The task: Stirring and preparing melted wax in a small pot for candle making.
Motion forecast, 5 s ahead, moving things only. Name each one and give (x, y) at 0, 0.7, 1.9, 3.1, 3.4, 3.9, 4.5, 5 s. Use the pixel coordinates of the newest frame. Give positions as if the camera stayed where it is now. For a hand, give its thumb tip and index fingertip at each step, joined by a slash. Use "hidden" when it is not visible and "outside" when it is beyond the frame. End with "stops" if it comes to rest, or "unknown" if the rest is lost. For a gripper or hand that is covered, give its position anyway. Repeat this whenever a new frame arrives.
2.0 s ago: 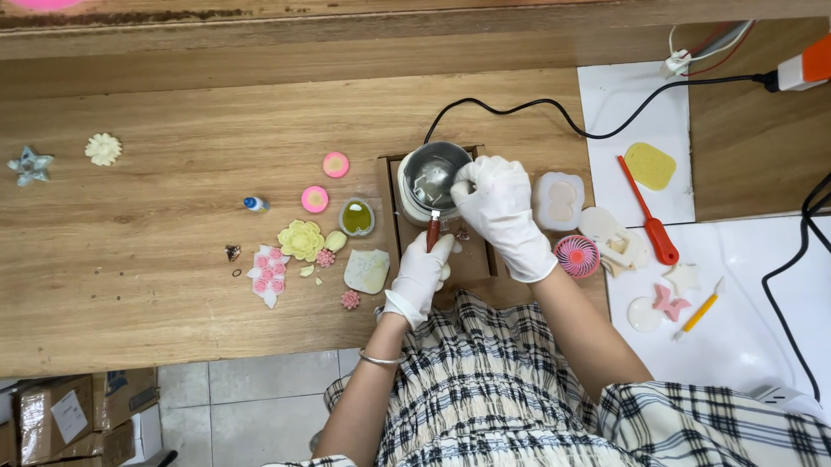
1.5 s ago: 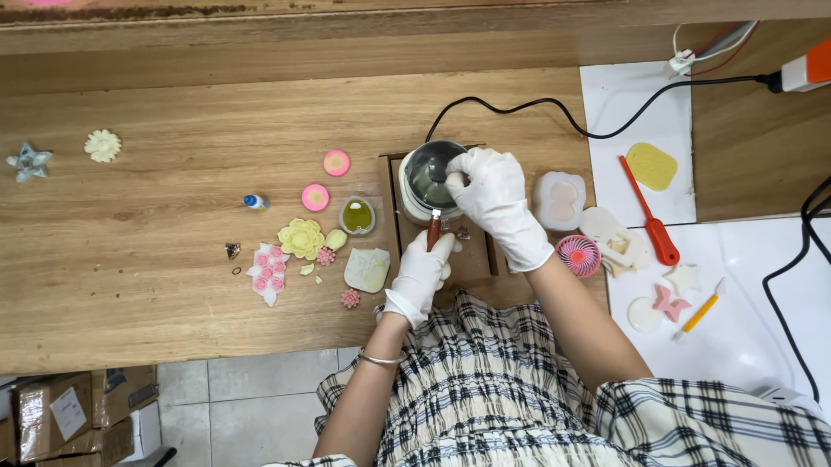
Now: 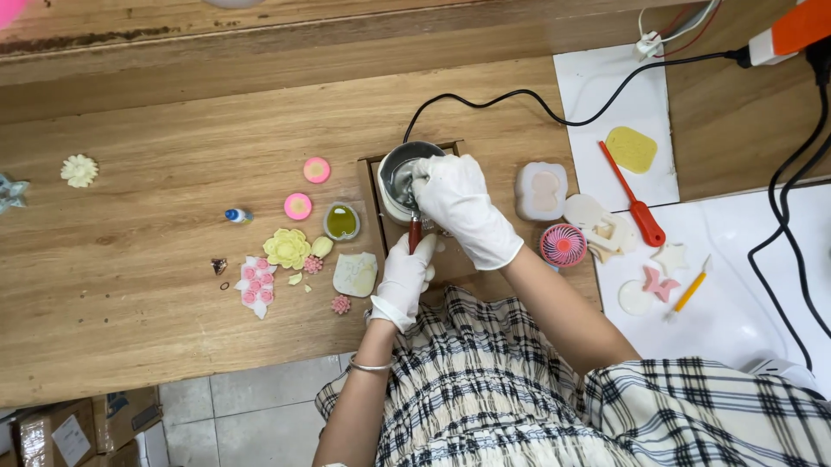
thin metal stirring spoon: (408, 189) hidden (428, 197) stops
left hand: (431, 234)/(437, 246) (436, 238)/(439, 240) (393, 254)/(349, 228) (826, 96)/(815, 83) (749, 106)/(744, 96) (739, 105)/(730, 85) (756, 99)/(758, 88) (740, 107)/(738, 93)
right hand: (417, 178)/(419, 181) (431, 172)/(433, 173) (645, 180)/(656, 178) (783, 131)/(776, 125) outside/(825, 102) (812, 119)/(801, 111) (800, 115)/(796, 114) (785, 113)/(779, 106)

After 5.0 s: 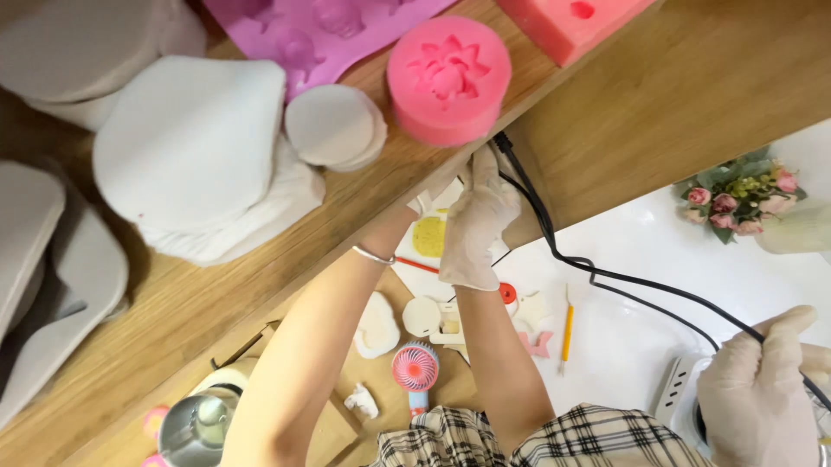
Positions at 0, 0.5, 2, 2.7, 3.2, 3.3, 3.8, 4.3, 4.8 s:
thin metal stirring spoon: (238, 422) (238, 422) outside (206, 466) outside outside (208, 455) (205, 454) (214, 441)
left hand: (473, 138)/(469, 122) (434, 113)/(419, 97) outside outside outside outside outside outside outside
right hand: (487, 151)/(484, 142) (445, 190)/(447, 185) outside outside outside outside outside outside outside

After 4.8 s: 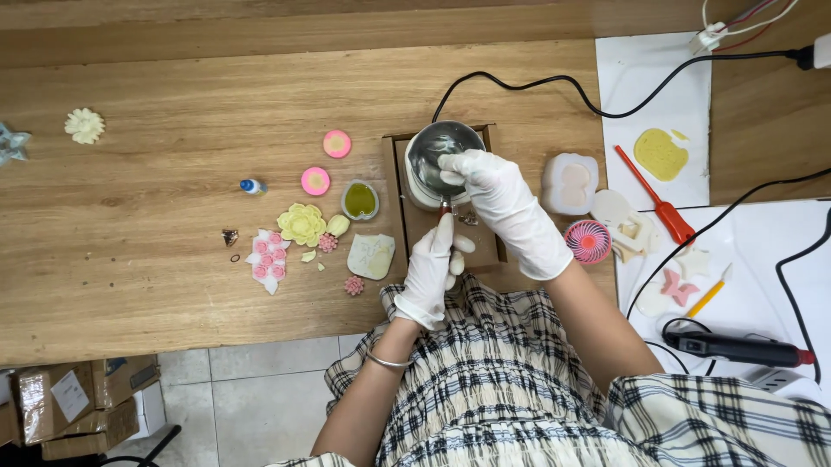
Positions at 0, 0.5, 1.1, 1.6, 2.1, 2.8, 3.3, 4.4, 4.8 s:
right hand: (457, 174)/(449, 167) (452, 174)/(444, 163) (442, 176)/(441, 165) (445, 171)/(444, 164) (450, 166)/(448, 157) (450, 163)/(449, 152) (450, 163)/(449, 158) (440, 168)/(439, 159) (448, 162)/(439, 162)

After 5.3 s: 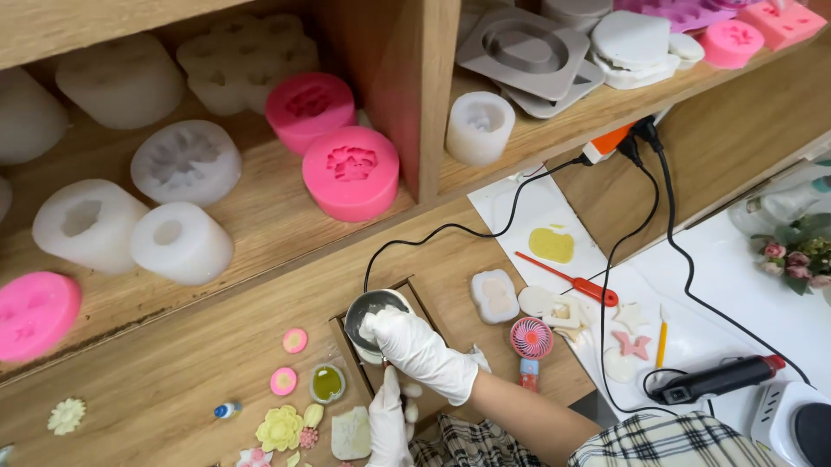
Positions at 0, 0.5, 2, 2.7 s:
left hand: (388, 370)/(414, 394) (391, 367)/(417, 392) (388, 354)/(415, 379) (383, 384)/(411, 412)
right hand: (367, 333)/(367, 338) (365, 340)/(368, 335) (371, 316)/(371, 326) (361, 351)/(360, 351)

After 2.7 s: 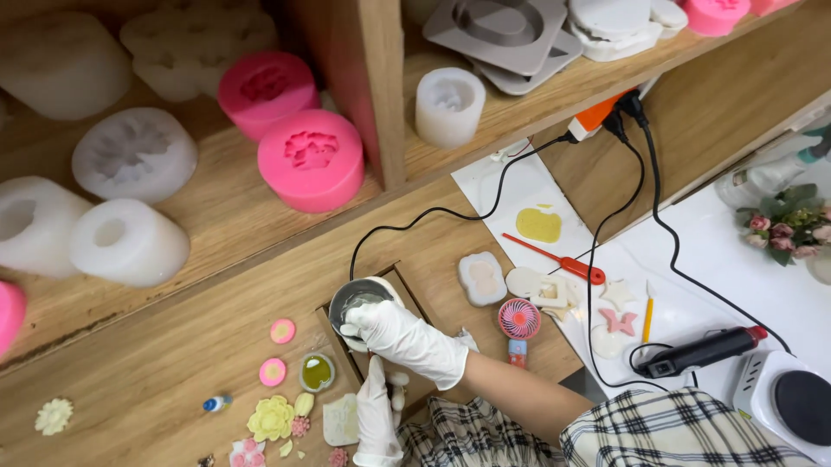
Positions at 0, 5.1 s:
gray square silicone mold with oval cavity: (497, 22) (451, 36)
right hand: (346, 329)/(346, 329) (479, 97)/outside

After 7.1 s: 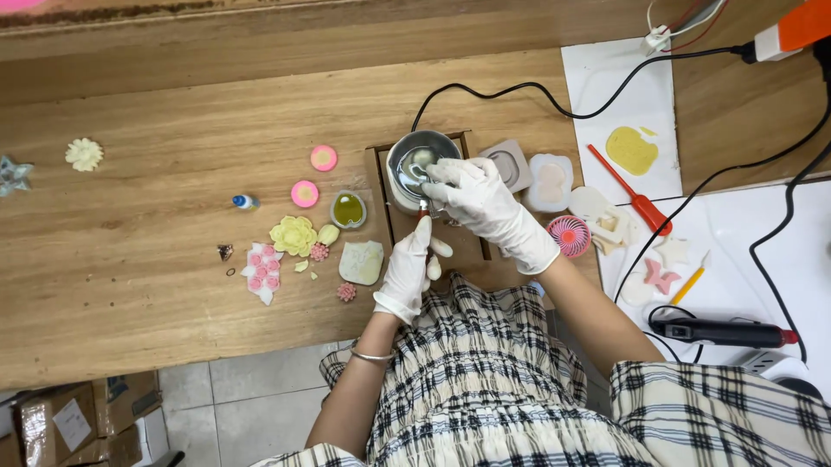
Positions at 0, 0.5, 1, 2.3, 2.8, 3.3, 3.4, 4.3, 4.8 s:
thin metal stirring spoon: (422, 170) (393, 184) (387, 182) (389, 184) (395, 185) (395, 179) (397, 190) (391, 190) (400, 180)
right hand: (440, 206)/(421, 187) (447, 210)/(434, 194) (439, 191)/(435, 173) (432, 189)/(428, 182) (439, 181)/(431, 179) (436, 183)/(435, 178) (437, 188)/(436, 183) (443, 185)/(432, 185) (431, 192)/(422, 191)

